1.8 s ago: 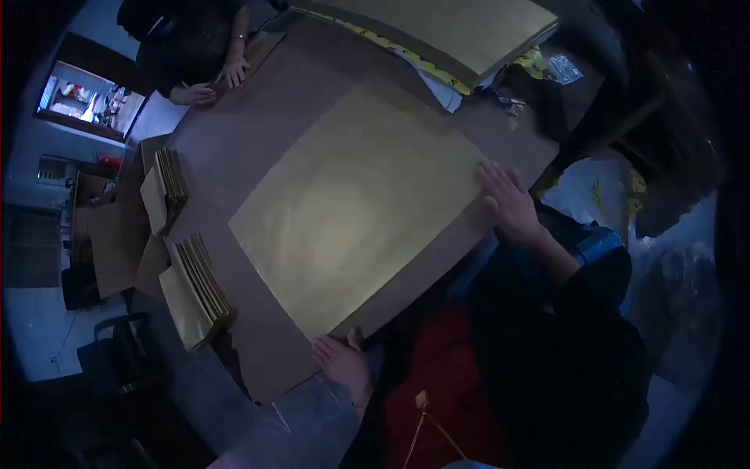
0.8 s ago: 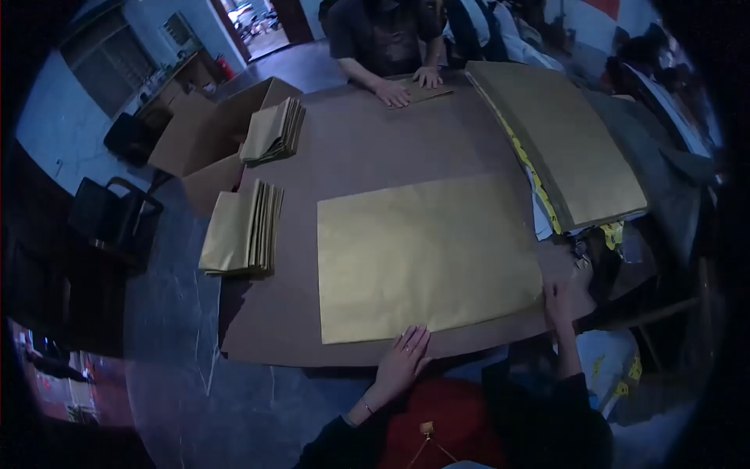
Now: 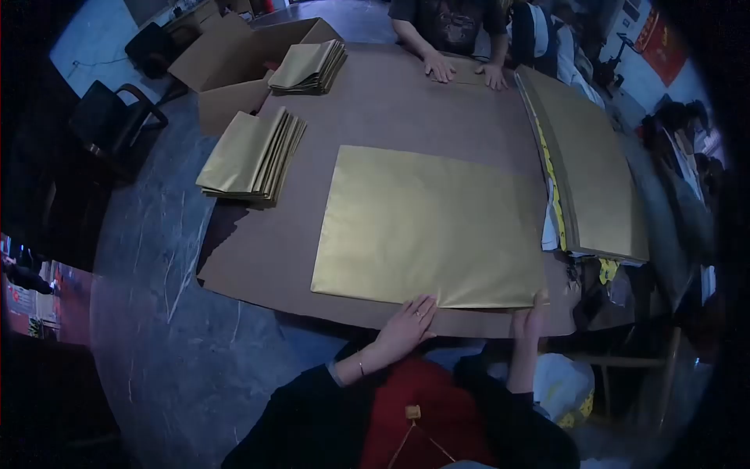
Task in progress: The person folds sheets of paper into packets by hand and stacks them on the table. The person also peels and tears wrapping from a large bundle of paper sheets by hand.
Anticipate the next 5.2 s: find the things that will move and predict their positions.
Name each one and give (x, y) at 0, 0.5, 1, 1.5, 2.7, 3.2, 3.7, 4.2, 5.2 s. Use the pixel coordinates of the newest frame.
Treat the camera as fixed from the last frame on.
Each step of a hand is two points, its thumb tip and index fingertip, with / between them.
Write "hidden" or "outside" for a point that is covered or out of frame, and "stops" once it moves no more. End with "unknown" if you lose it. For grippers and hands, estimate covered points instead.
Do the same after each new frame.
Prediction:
gold paper sheet: (436, 230) (396, 202) (384, 224) (384, 221) (385, 221) (385, 218) (380, 221) stops
left hand: (431, 336)/(434, 304) (434, 329)/(439, 308) (426, 334)/(437, 313) (424, 333)/(432, 311) (425, 333)/(433, 313) (414, 356)/(418, 341) (318, 298)/(308, 285) (321, 293)/(307, 277) (319, 294)/(317, 280)
right hand: (542, 289)/(533, 279) (372, 262)/(370, 230) (336, 286)/(330, 255) (335, 286)/(322, 256) (326, 288)/(320, 257) stops

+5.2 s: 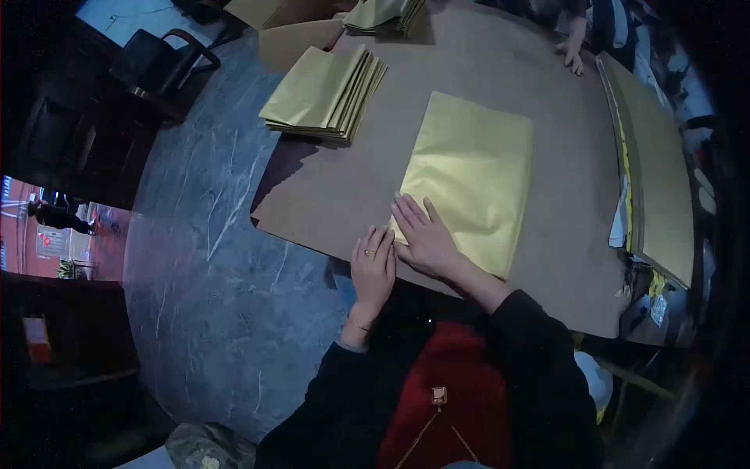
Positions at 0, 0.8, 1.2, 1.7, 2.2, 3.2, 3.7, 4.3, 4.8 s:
left hand: (390, 249)/(391, 233) (412, 236)/(406, 226) (457, 245)/(417, 220) (459, 248)/(420, 214) (448, 232)/(426, 202) (464, 244)/(425, 201) (464, 245)/(426, 202) unknown
right hand: (396, 245)/(396, 206) (440, 194)/(436, 169) (462, 163)/(462, 141) (505, 133)/(509, 116) (504, 184)/(513, 162) (519, 148)/(530, 132) (519, 185)/(531, 167) (471, 263)/(483, 231) (468, 288)/(479, 254)

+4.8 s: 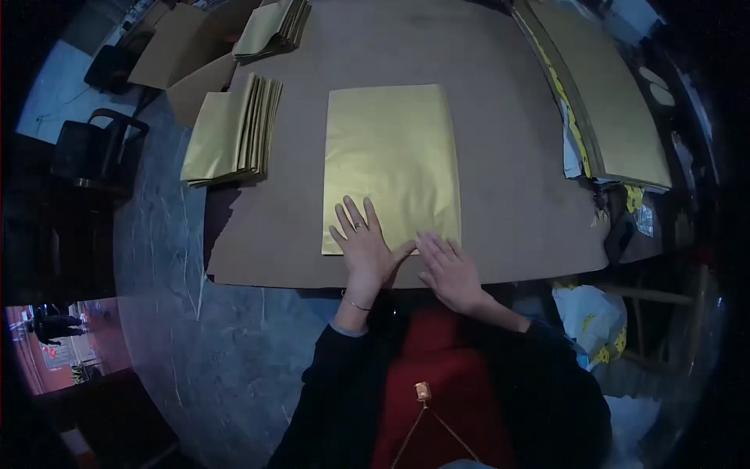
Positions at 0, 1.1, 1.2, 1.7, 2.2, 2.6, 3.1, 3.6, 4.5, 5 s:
gold paper sheet: (390, 168) (390, 168) (390, 168) (390, 168) (390, 168) (390, 168) (390, 168) (390, 168) (415, 219) (411, 205)
left hand: (413, 243)/(363, 199) (416, 248)/(401, 209) (415, 248)/(411, 213) (457, 278)/(461, 247) unknown
right hand: (420, 275)/(419, 238) (450, 131)/(445, 111) (447, 119)/(442, 99) (445, 115)/(443, 95) (446, 117)/(444, 97) (461, 225)/(452, 200) (450, 115)/(440, 98) (472, 170)/(463, 141) (488, 245)/(462, 230) (491, 239)/(466, 222)

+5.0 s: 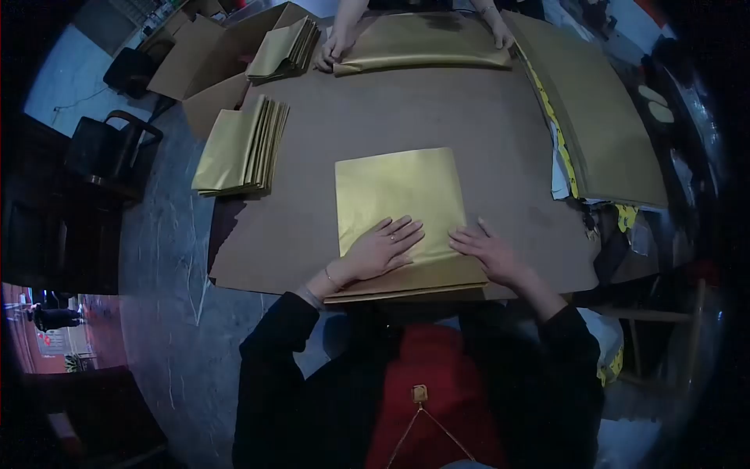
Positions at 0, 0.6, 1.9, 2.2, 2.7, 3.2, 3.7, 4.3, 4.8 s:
gold paper sheet: (401, 225) (403, 203) (399, 195) stops
left hand: (411, 260)/(421, 233) (324, 238)/(334, 230) (345, 230)/(336, 225) (345, 230)/(336, 224) (359, 230)/(366, 214) (389, 218)/(374, 195) stops
right hand: (475, 259)/(451, 241) (467, 225)/(469, 235) (459, 195)/(467, 205) stops

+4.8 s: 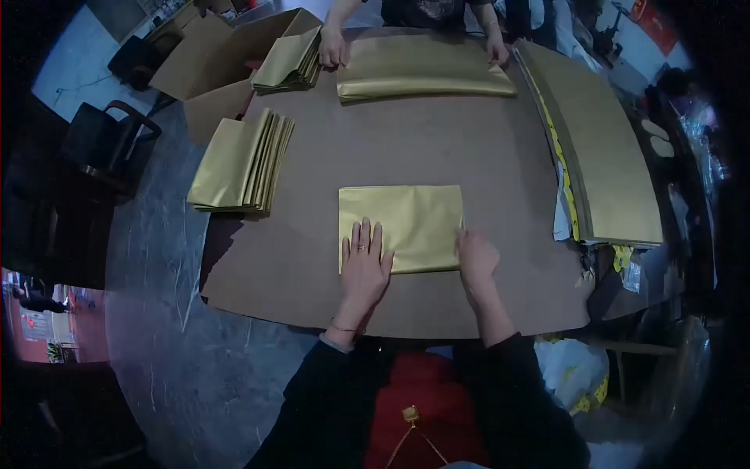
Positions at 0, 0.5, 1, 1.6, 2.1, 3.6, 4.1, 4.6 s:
left hand: (390, 253)/(376, 225) (398, 257)/(378, 226) (401, 257)/(379, 224) (400, 256)/(379, 224) (400, 256)/(378, 224) (398, 255)/(375, 224) (426, 239)/(410, 207) (422, 222)/(408, 191)
right hand: (459, 232)/(467, 240) (458, 232)/(469, 240) (459, 232)/(470, 238) (464, 232)/(473, 228) (399, 239)/(400, 216) (442, 218)/(450, 195) stops

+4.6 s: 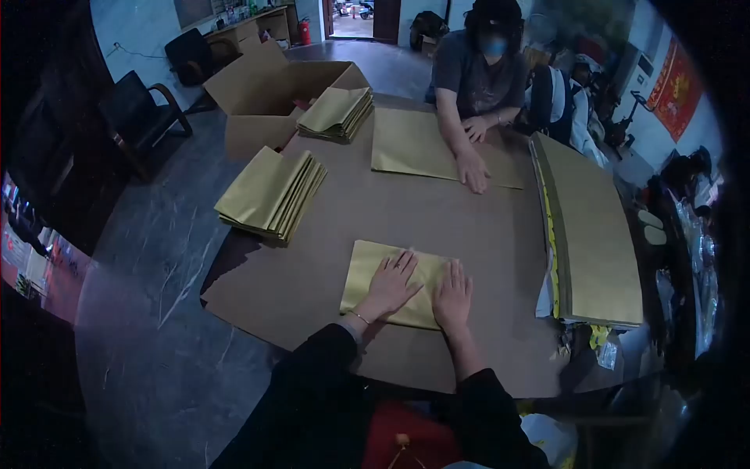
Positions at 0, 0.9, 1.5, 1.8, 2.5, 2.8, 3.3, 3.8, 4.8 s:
left hand: (421, 284)/(414, 255) (366, 263)/(344, 237) (375, 310)/(356, 284) (377, 311)/(357, 284) (377, 310)/(355, 284) (377, 310)/(356, 283) (382, 314)/(360, 286) (383, 315)/(372, 290) unknown
right hand: (438, 284)/(450, 265) (439, 283)/(451, 262) (439, 283)/(452, 264) (440, 281)/(452, 263) (397, 253)/(405, 251) (398, 250)/(403, 248) (399, 248)/(405, 247) (400, 248)/(405, 246) (370, 267)/(364, 249)

